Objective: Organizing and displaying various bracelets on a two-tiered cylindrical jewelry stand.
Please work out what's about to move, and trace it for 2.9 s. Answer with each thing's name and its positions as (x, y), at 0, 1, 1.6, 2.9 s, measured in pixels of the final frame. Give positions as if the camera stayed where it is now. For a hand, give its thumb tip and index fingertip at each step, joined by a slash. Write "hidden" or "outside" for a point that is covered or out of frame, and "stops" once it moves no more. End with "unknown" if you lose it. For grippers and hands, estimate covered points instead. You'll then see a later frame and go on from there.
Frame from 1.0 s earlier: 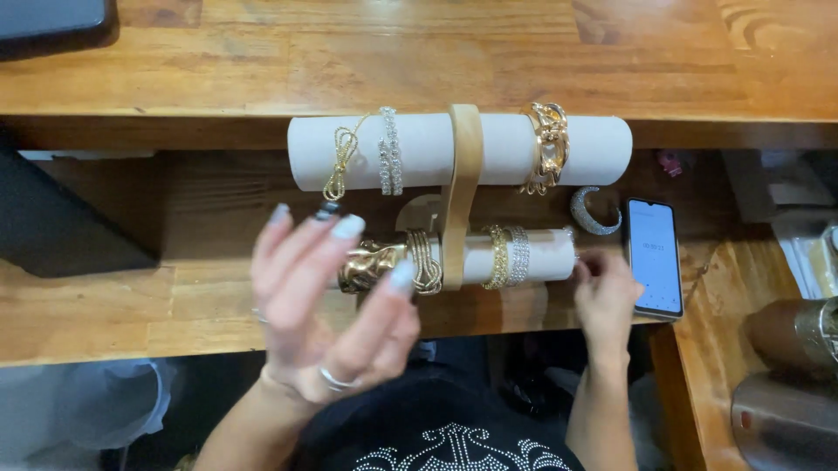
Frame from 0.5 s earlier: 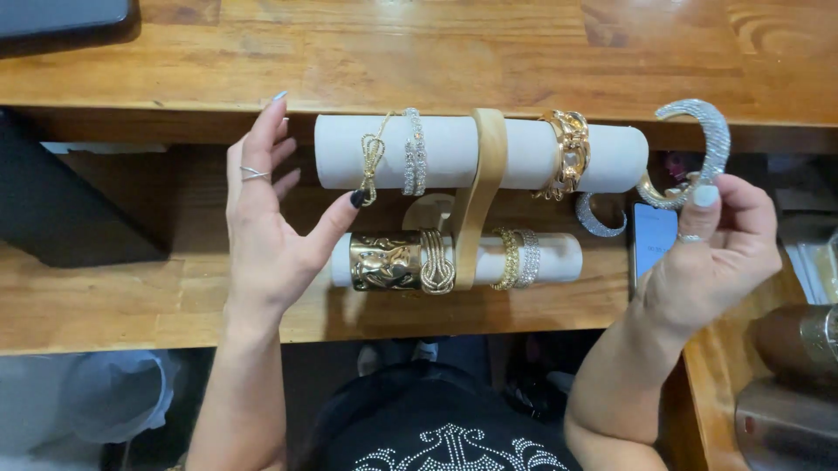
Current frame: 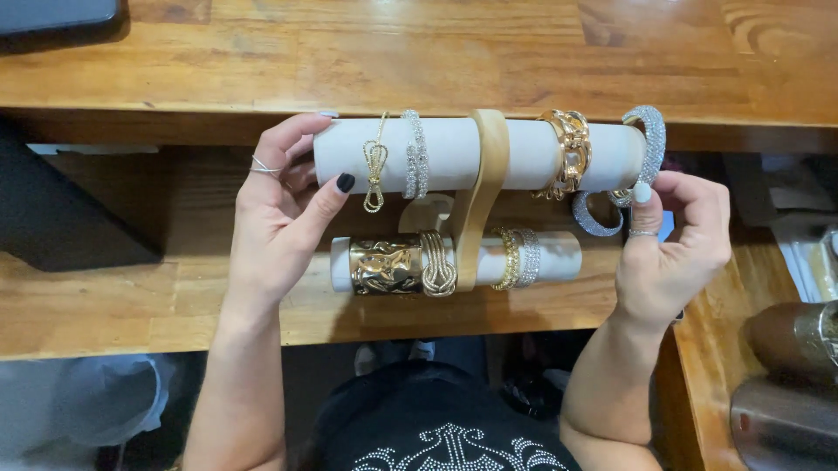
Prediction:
silver rhinestone cuff bracelet: (651, 150) (640, 163) (635, 167) (630, 158)
right hand: (647, 181)/(653, 179) (601, 182)/(652, 100) (644, 175)/(658, 117) (650, 165)/(635, 105)

